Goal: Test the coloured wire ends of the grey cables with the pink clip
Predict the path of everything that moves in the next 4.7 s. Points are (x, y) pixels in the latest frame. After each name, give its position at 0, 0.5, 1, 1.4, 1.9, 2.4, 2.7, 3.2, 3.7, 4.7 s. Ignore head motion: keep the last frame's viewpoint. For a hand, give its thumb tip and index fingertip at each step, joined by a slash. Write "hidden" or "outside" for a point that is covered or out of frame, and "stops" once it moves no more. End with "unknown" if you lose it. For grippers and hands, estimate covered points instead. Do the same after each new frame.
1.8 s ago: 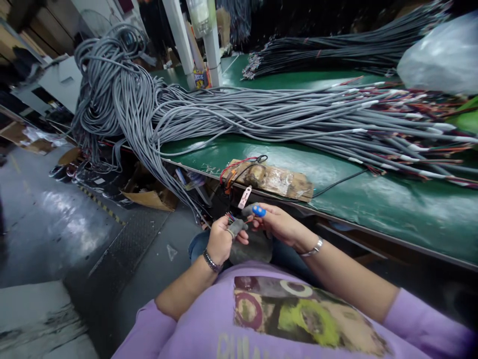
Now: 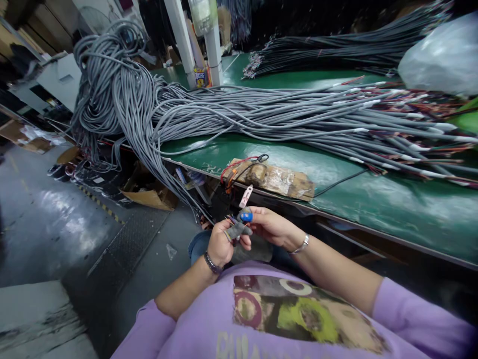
left hand: (244, 225)/(248, 230) (240, 220)/(242, 224) (242, 213)/(242, 218) (245, 216)/(245, 221) (241, 217)/(240, 222) (243, 217)/(244, 221) (243, 218)/(245, 222) (240, 214)/(240, 219) (243, 213)/(241, 217) (238, 212)/(237, 216)
right hand: (242, 218)/(248, 222) (253, 194)/(248, 204) (248, 190)/(245, 198) (250, 188)/(243, 196) (251, 188)/(244, 197) (252, 188)/(244, 196) (253, 186)/(243, 194) (255, 190)/(245, 199) (252, 185)/(240, 194) (250, 187)/(242, 195)

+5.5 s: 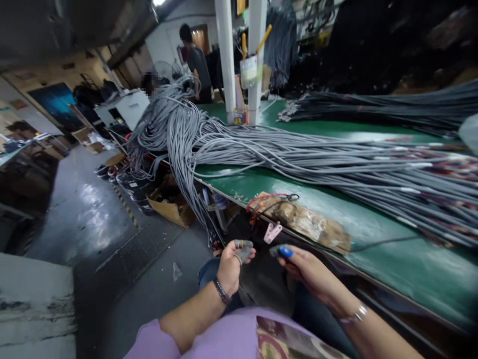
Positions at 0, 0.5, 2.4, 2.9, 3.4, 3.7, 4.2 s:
bunch of grey cables with coloured wire ends: hidden hidden (244, 170) (239, 169) (247, 192) (242, 184) (243, 152)
left hand: (250, 248)/(250, 245) (233, 225)/(232, 222) (249, 168)/(239, 170) (247, 165)/(237, 166) (242, 200)/(244, 191) (235, 188)/(237, 184) (240, 149)/(238, 144)
right hand: (278, 247)/(280, 260) (338, 198)/(336, 211) unknown

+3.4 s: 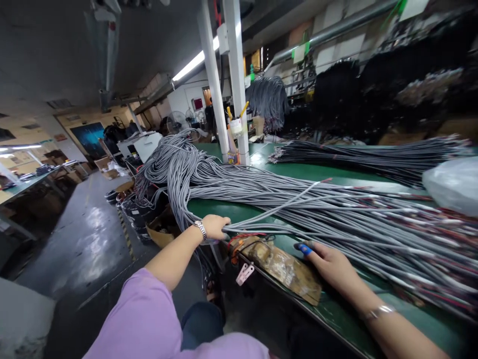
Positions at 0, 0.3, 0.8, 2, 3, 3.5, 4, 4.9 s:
bunch of grey cables with coloured wire ends: (230, 228) (225, 221) (231, 190) (231, 224) (276, 244) (302, 277) (195, 262) (219, 274)
left hand: (224, 237)/(228, 228) (219, 224)/(221, 220) (228, 188)/(227, 183) (221, 231)/(225, 224) (266, 251)/(265, 246) (297, 297)/(303, 282) (203, 272)/(207, 280) (218, 324)/(221, 305)

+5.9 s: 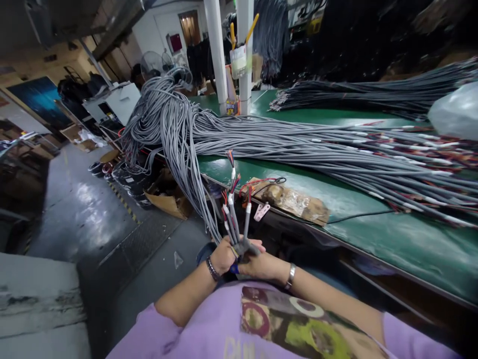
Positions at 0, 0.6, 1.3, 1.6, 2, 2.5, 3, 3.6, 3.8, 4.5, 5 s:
bunch of grey cables with coloured wire ends: (236, 234) (231, 244) (240, 232) (232, 223) (234, 230) (239, 230) (229, 228) (232, 227) (231, 227) (237, 228) (234, 221)
left hand: (249, 241)/(259, 250) (238, 254)/(241, 273) (256, 242)/(265, 248) (247, 229)/(255, 234) (248, 239)/(247, 248) (256, 239)/(251, 247) (250, 236)/(249, 245) (251, 235)/(249, 247) (251, 236)/(249, 248) (256, 241)/(249, 252) (256, 232)/(249, 238)
right hand: (236, 268)/(236, 264) (245, 234)/(240, 237) (256, 251)/(261, 261) (248, 240)/(250, 243) (251, 234)/(254, 237) (250, 229)/(255, 236) (254, 233)/(258, 239) (252, 232)/(253, 234) (250, 232)/(254, 237) (251, 232)/(256, 236) (271, 205)/(261, 215)

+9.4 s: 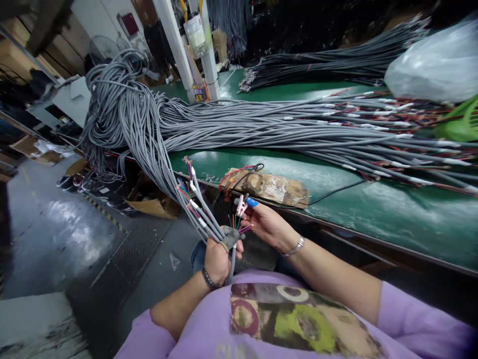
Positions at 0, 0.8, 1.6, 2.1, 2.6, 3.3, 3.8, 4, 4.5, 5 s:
bunch of grey cables with coloured wire ends: (211, 225) (212, 222) (209, 227) (213, 224) (223, 227) (215, 221) (218, 218) (219, 219) (214, 224) (213, 220)
right hand: (247, 199)/(242, 204) (245, 195)/(238, 203) (245, 200)/(240, 208) (243, 217)/(239, 221) (236, 230)/(243, 232) (246, 198)/(240, 209) (250, 194)/(240, 206) (249, 193)/(240, 203) (249, 197)/(241, 207) (250, 197)/(239, 211)

